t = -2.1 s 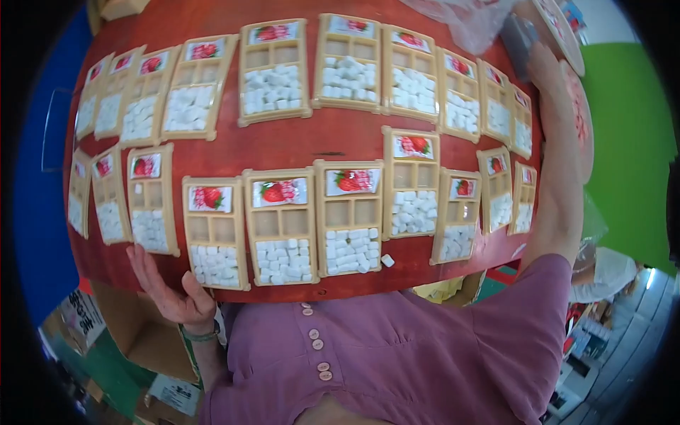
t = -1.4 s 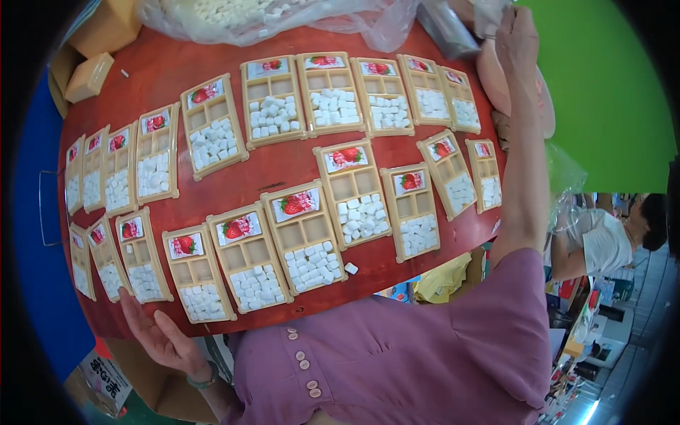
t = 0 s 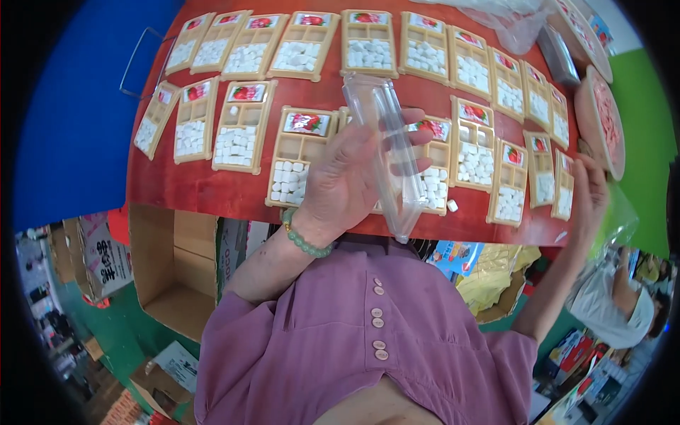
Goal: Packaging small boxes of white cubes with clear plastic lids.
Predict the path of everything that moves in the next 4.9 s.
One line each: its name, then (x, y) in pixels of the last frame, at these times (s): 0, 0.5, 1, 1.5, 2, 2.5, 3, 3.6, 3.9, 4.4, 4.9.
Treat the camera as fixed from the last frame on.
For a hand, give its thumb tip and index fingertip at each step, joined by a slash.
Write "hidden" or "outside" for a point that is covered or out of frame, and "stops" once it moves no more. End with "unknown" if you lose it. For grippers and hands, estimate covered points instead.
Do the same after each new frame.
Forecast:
stack of clear plastic lids: (385, 154) (398, 166) (414, 172) (427, 177) (415, 186) (449, 208) (452, 224) (473, 240) (457, 226) stops
clear plastic lid: hidden hidden hidden hidden hidden (471, 211) (475, 229) (556, 221) (562, 209) (558, 188) (558, 184)
left hand: (359, 124)/(404, 103) (400, 203)/(406, 112) (423, 202)/(425, 118) (441, 223)/(428, 117) (426, 227)/(437, 143) (466, 251)/(466, 157) (468, 248)/(476, 188) (474, 267)/(500, 211) (460, 251)/(484, 202) (456, 252)/(478, 201) (458, 251)/(484, 189)
right hand: (577, 165)/(576, 156) (396, 229)/(393, 217) (415, 226)/(407, 217) (430, 238)/(429, 226) (441, 230)/(433, 222) (475, 250)/(469, 246) (455, 266)/(466, 274) (563, 238)/(568, 224) (579, 202)/(580, 194) (570, 187)/(572, 183) (561, 178)/(573, 172)

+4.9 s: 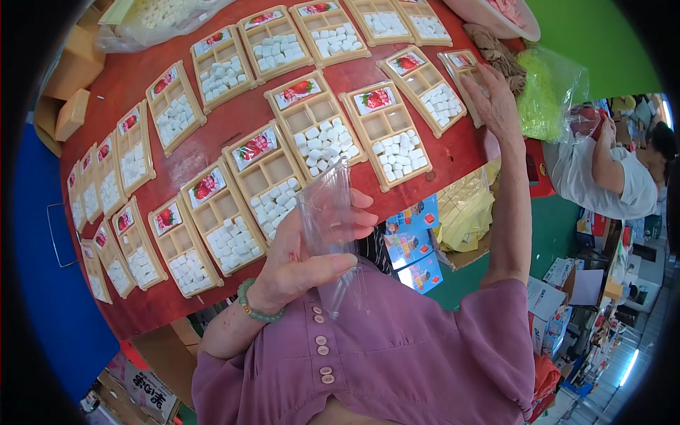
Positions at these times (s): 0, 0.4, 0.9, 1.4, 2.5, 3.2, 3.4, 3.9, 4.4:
stack of clear plastic lids: (328, 232) (329, 227) (345, 213) (342, 213) (328, 229) (323, 224) (319, 226) (311, 230) (319, 242)
beige box of white cubes: (425, 90) (425, 90) (425, 90) (425, 90) (425, 90) (440, 98) (442, 99) (447, 107) (447, 107)
clear plastic lid: hidden hidden hidden (434, 120) (432, 89) (441, 97) (442, 99) (447, 107) (447, 107)
left hand: (343, 263)/(342, 173) (343, 244)/(348, 164) (363, 216)/(356, 159) (372, 229)/(351, 153) (351, 254)/(338, 169) (334, 235)/(338, 170) unknown
right hand: (468, 79)/(480, 64) (472, 81)/(486, 67) (397, 255)/(390, 203) (477, 142)/(470, 124) (453, 83)/(454, 70) (433, 99)/(445, 73) (438, 103)/(464, 75) (334, 274)/(334, 265) (347, 275)/(338, 269)

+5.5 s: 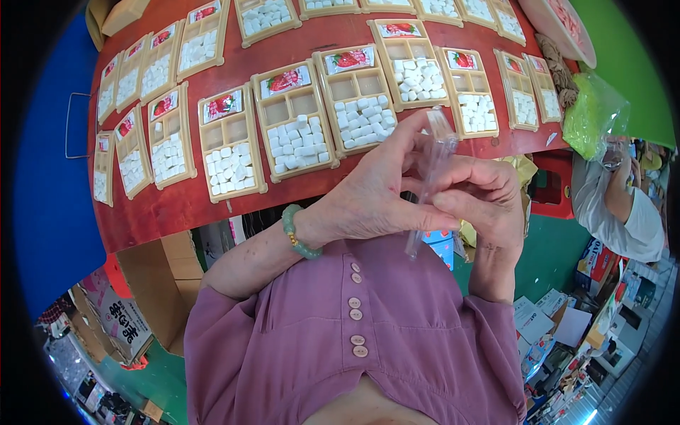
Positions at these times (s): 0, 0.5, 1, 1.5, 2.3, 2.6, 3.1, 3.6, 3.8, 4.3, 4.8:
stack of clear plastic lids: (431, 181) (432, 177) (437, 183) (448, 185) (454, 185) (433, 171) (437, 158) (446, 162) (432, 165) (430, 172) (410, 170)
left hand: (446, 223)/(440, 117) (450, 220)/(445, 115) (454, 228)/(450, 125) (458, 214)/(453, 133) (469, 227)/(473, 133) (444, 222)/(448, 126) (462, 186)/(446, 106) (466, 192)/(445, 98) (455, 198)/(422, 95) (458, 201)/(440, 108) (428, 205)/(429, 121)
right hand: (441, 202)/(433, 183) (446, 188)/(437, 179) (446, 205)/(443, 192) (461, 199)/(466, 186) (460, 201)/(466, 200) (550, 113)/(542, 110) (562, 77)/(560, 74) (498, 153)/(487, 134) (449, 180)/(446, 167) (451, 171)/(457, 168) (494, 127)/(499, 105)

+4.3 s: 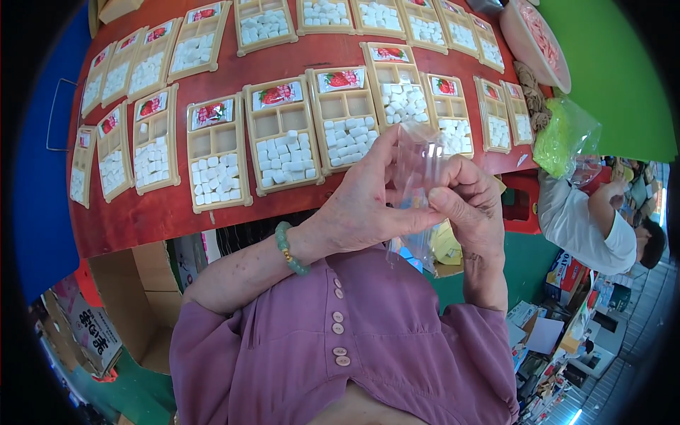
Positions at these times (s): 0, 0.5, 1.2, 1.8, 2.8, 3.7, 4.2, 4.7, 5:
stack of clear plastic lids: (414, 191) (395, 189) (377, 184) (371, 186) (387, 178) (362, 183) (325, 174) stops
beige box of white cubes: (449, 117) (449, 117) (449, 117) (447, 119) (462, 108) stops
clear plastic lid: hidden (455, 148) (453, 123) (449, 120) (462, 108) stops
clear plastic lid: hidden hidden hidden hidden hidden (398, 177) (415, 104) (410, 99) (401, 91)
left hand: (440, 219)/(425, 132) (412, 222)/(414, 144) (395, 217)/(390, 138) (390, 222)/(387, 139) (412, 211)/(387, 116) (387, 210)/(364, 119) (352, 203)/(332, 114) (349, 204)/(330, 115) (349, 211)/(332, 121)
right hand: (434, 191)/(439, 189) (472, 151)/(477, 130) (468, 110)/(471, 102) (465, 107)/(470, 90) (457, 133)/(463, 112) (405, 191)/(414, 177) (433, 77)/(432, 67) (424, 73)/(426, 64) (419, 75)/(424, 68)

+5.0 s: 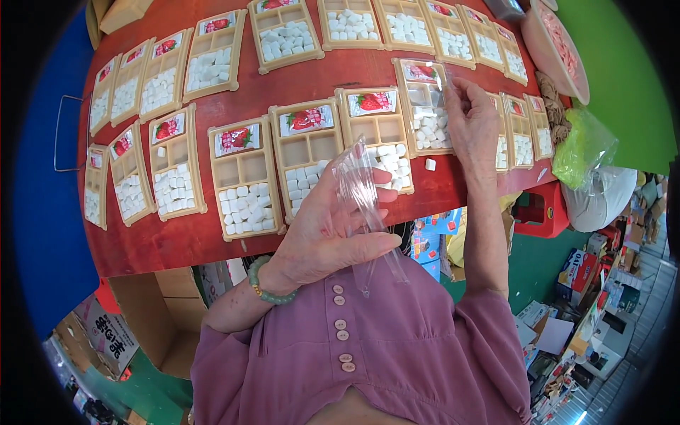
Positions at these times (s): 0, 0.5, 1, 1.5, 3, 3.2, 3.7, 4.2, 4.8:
stack of clear plastic lids: (361, 210) (359, 219) (363, 215) (361, 218) (348, 227) (350, 229) (361, 223) (351, 208) (332, 207)
beige box of white cubes: (426, 107) (426, 107) (426, 107) (426, 107) (436, 123) (435, 122) (445, 134) (453, 133) (453, 133)
clear plastic lid: (429, 108) (429, 108) (429, 108) (429, 108) (436, 123) (434, 122) (445, 134) (453, 133) (453, 133)
left hand: (387, 246)/(366, 148) (383, 261)/(358, 155) (378, 267)/(363, 159) (380, 263)/(372, 162) (366, 271)/(350, 164) (367, 270)/(353, 162) (384, 252)/(363, 152) (372, 235)/(333, 139) (361, 213)/(330, 142)
right hand: (448, 92)/(452, 83) (473, 110)/(477, 103) (434, 165)/(441, 163) (458, 1)/outside (412, 118)/(417, 77) (409, 119)/(416, 76) (432, 136)/(437, 93) (383, 246)/(376, 240) (408, 212)/(403, 218)

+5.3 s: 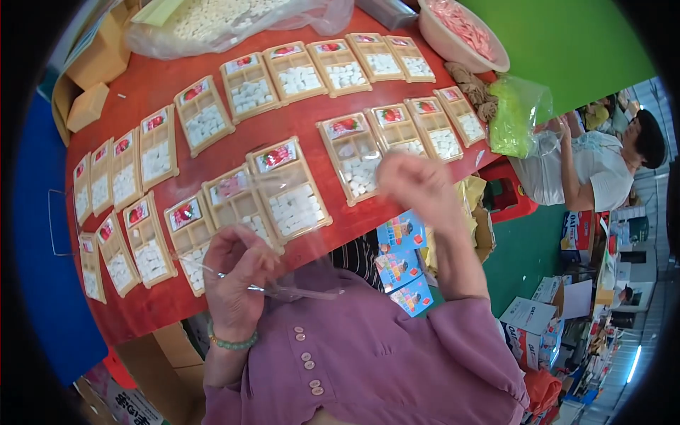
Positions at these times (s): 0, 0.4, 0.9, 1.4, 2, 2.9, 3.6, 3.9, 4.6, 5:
stack of clear plastic lids: (260, 239) (257, 214) (258, 240) (235, 244) (237, 266) (233, 288) (230, 289) (227, 288) (232, 287) (225, 280)
clear plastic lid: (278, 218) (261, 205) (286, 200) (274, 223) (278, 225) (295, 197) (299, 185) stops
left hand: (257, 255)/(247, 232) (240, 234)/(232, 218) (261, 228)/(255, 209) (250, 252)/(238, 226) (272, 273)/(243, 214) (251, 295)/(227, 227) (246, 297)/(228, 230) (242, 299)/(226, 231) (241, 296)/(226, 231) (208, 276)/(212, 226)
right hand: (382, 181)/(382, 190) (478, 96)/(478, 90) (418, 136)/(400, 124) (305, 249)/(297, 245) (293, 265)/(313, 253) (313, 207)/(311, 159) (313, 184)/(316, 148) (315, 182)/(317, 157) (287, 190)/(277, 160) (292, 186)/(286, 154)

